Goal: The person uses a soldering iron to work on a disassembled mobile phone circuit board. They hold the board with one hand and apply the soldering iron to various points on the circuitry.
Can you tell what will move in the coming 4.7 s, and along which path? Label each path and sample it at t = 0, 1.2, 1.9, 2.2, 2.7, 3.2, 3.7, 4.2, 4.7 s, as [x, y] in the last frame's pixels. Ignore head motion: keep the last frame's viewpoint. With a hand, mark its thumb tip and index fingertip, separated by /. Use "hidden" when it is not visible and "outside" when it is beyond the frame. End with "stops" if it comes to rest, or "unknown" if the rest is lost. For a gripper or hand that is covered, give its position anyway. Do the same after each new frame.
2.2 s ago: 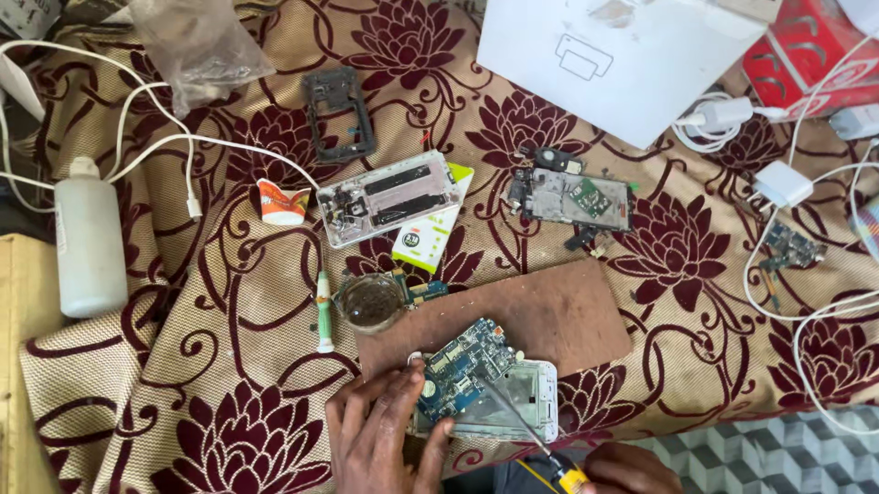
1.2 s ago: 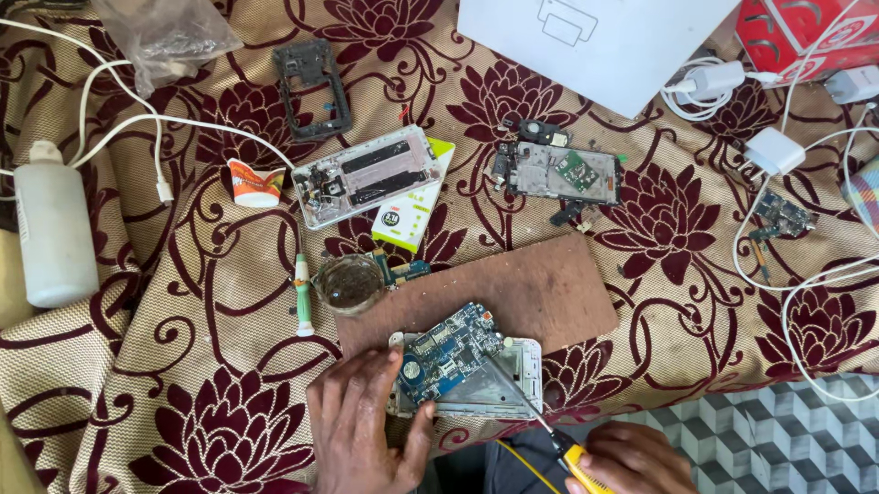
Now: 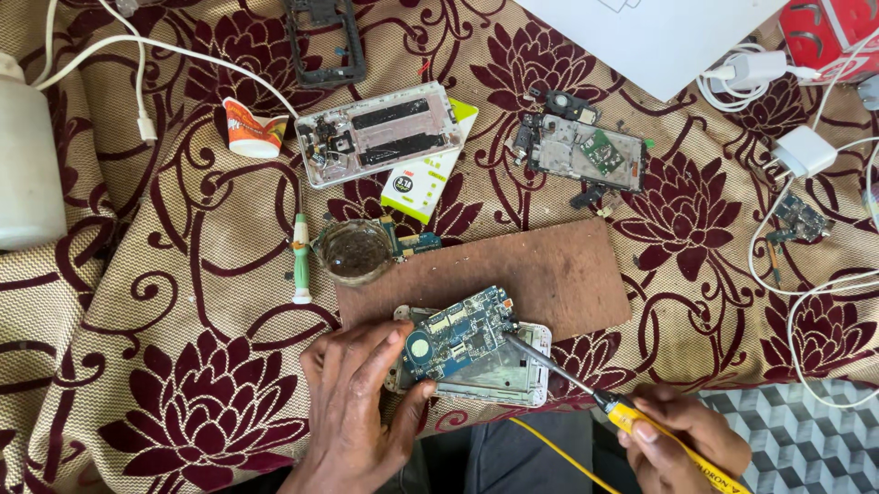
yellow-handled soldering iron: [621, 412] [604, 423] [618, 410] [581, 411] [573, 415] [570, 412] [568, 409] [546, 430] [535, 444]
left hand: [430, 386]/[395, 326] [431, 388]/[406, 332] [435, 391]/[430, 352] [430, 388]/[424, 350] [429, 387]/[394, 331] [428, 390]/[393, 335] [429, 390]/[391, 335] [423, 390]/[397, 342] [429, 384]/[389, 361]
right hand: [650, 427]/[660, 410] [624, 436]/[635, 419] [634, 421]/[642, 401] [584, 428]/[604, 408] [567, 425]/[585, 408] [569, 427]/[586, 409] [564, 423]/[584, 406] [545, 466]/[573, 442] [558, 460]/[561, 443]

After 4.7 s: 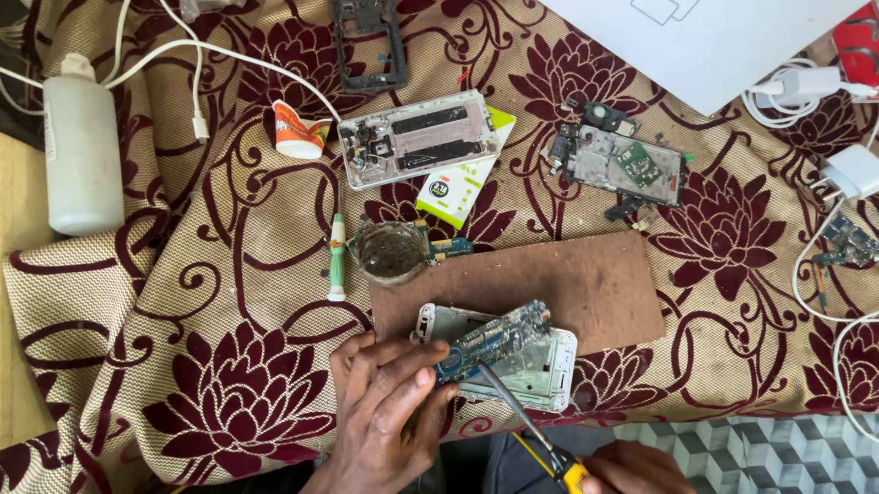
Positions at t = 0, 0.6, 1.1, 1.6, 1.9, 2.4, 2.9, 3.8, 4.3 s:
yellow-handled soldering iron: [556, 456] [552, 458] [558, 458] [608, 442] [610, 432] [616, 425] [622, 421] [598, 456] [599, 451]
left hand: [458, 388]/[426, 364] [456, 386]/[442, 363] [456, 390]/[444, 365] [452, 386]/[445, 355] [452, 385]/[446, 355] [450, 383]/[446, 351] [452, 383]/[447, 347] [453, 384]/[450, 343] [450, 387]/[449, 332]
right hand: [580, 474]/[584, 457] [584, 486]/[586, 472] [590, 483]/[589, 468] [623, 471]/[624, 444] [625, 460]/[630, 425] [631, 446]/[635, 414] [636, 443]/[639, 407] [610, 489]/[631, 458] [615, 478]/[632, 452]

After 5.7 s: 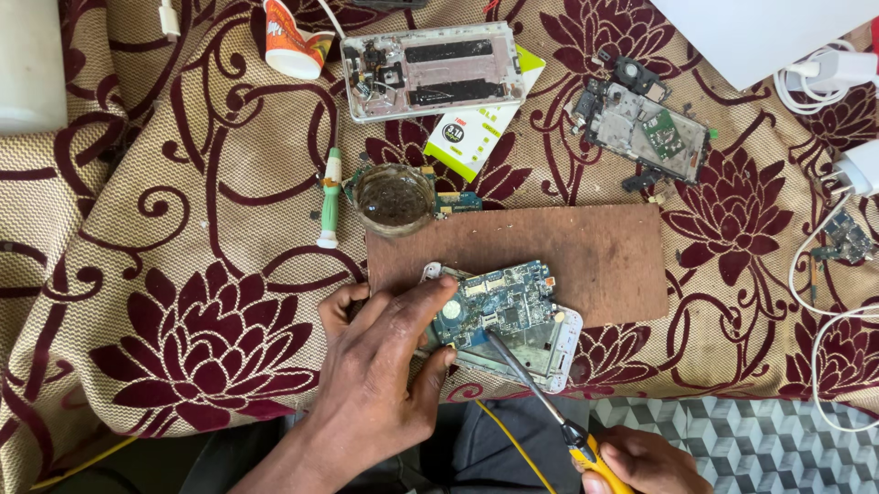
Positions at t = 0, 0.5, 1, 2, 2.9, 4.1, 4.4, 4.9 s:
yellow-handled soldering iron: [571, 432] [570, 431] [556, 441] [568, 444] [593, 451] [651, 405] [638, 424] [624, 433]
left hand: [449, 363]/[443, 282] [447, 359]/[445, 288] [453, 366]/[432, 284] [461, 368]/[459, 311] [472, 390]/[476, 359] [465, 383]/[466, 364] [468, 384]/[467, 361] [458, 376]/[467, 364]
right hand: [606, 452]/[596, 449] [590, 467]/[607, 445] [564, 476]/[594, 452] [596, 489]/[587, 458] [633, 483]/[616, 469] [686, 422]/[676, 410] [663, 450]/[665, 435] [638, 466]/[652, 442]

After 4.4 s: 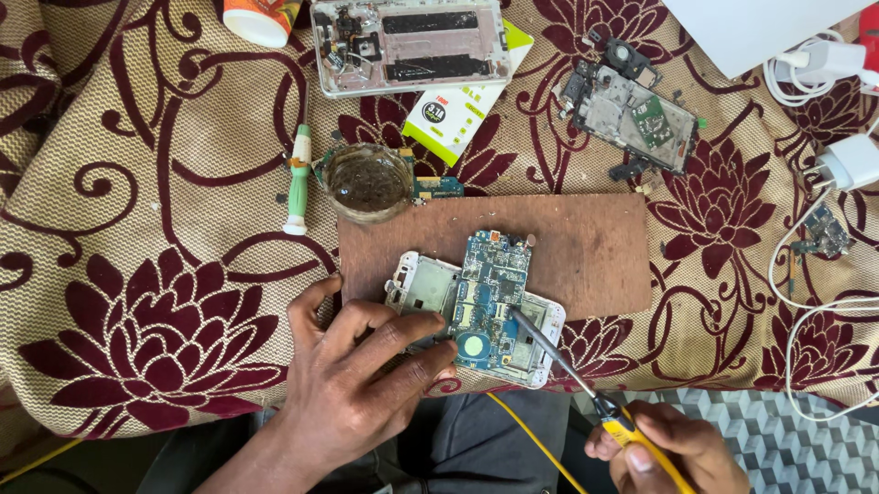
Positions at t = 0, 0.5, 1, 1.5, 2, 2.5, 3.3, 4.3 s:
left hand: [449, 380]/[449, 358] [439, 372]/[450, 360] [445, 377]/[451, 357] [443, 373]/[452, 356] [439, 375]/[449, 357] [443, 377]/[451, 356] [435, 376]/[449, 356] [429, 375]/[448, 352]
right hand: [639, 444]/[641, 430] [614, 461]/[629, 436] [624, 456]/[635, 433] [645, 428]/[613, 439] [639, 434]/[632, 432] [652, 431]/[628, 423] [660, 432]/[625, 433] [658, 443]/[663, 422]

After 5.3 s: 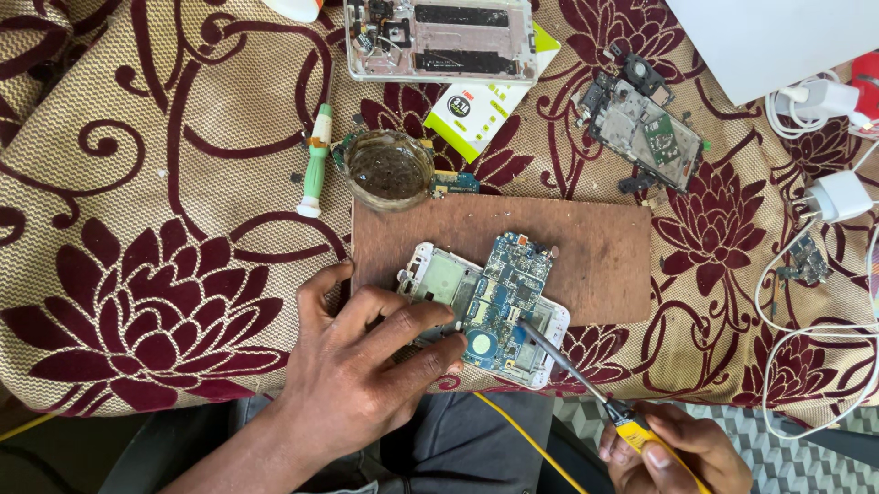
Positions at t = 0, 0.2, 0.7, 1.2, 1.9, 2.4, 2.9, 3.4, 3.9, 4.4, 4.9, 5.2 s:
yellow-handled soldering iron: [625, 421] [629, 425] [668, 396] [678, 368] [588, 388] [559, 393] [536, 387] [539, 409] [546, 417] [533, 420] [551, 415] [515, 400]
blue phone circuit board: [505, 301] [507, 302] [508, 302] [494, 323] [512, 311] [487, 326] [472, 329] [459, 319] [470, 326] [480, 329] [462, 318] [459, 310]
left hand: [438, 374]/[457, 351] [440, 374]/[457, 351] [443, 371]/[460, 353] [474, 407]/[442, 360] [463, 395]/[451, 335] [440, 392]/[452, 334] [420, 375]/[417, 326] [392, 346]/[418, 318] [409, 349]/[427, 323] [454, 405]/[430, 322] [430, 377]/[416, 321] [424, 369]/[412, 316]
right hand: [653, 446]/[653, 430] [656, 445]/[655, 433] [701, 421]/[690, 392] [714, 398]/[671, 364] [599, 420]/[588, 365] [562, 407]/[563, 372] [549, 399]/[548, 377] [548, 420]/[557, 400] [544, 437]/[561, 416] [522, 444]/[544, 434] [552, 471]/[572, 420] [506, 438]/[532, 413]

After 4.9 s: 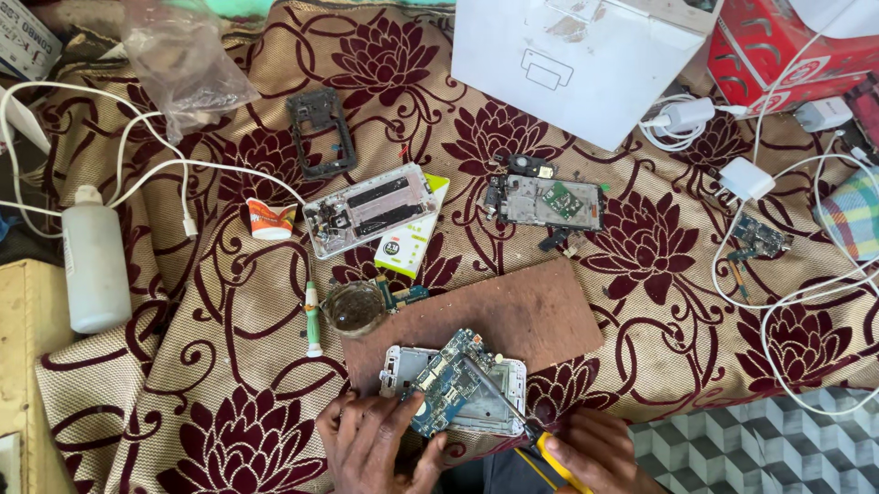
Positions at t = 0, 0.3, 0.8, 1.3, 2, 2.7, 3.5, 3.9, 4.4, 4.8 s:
yellow-handled soldering iron: [540, 438] [531, 436] [532, 427] [535, 433] [545, 443] [534, 433] [532, 430] [538, 436] [540, 440] [552, 473]
blue phone circuit board: [448, 383] [447, 377] [442, 374] [436, 380] [437, 378] [430, 371] [430, 371] [431, 375] [447, 368] [460, 361]
left hand: [438, 434]/[413, 395] [434, 429]/[412, 393] [428, 428]/[410, 391] [420, 426]/[398, 381] [422, 428]/[390, 379] [420, 430]/[394, 383] [407, 428]/[390, 383] [411, 435]/[386, 391] [413, 437]/[398, 406] [463, 437]/[375, 367]
right hand: [560, 487]/[552, 436] [538, 473]/[543, 444] [531, 465]/[535, 436] [539, 463]/[539, 437] [554, 472]/[549, 450] [527, 474]/[535, 438] [527, 474]/[539, 428] [534, 480]/[547, 436] [533, 477]/[551, 441] outside/[566, 465]

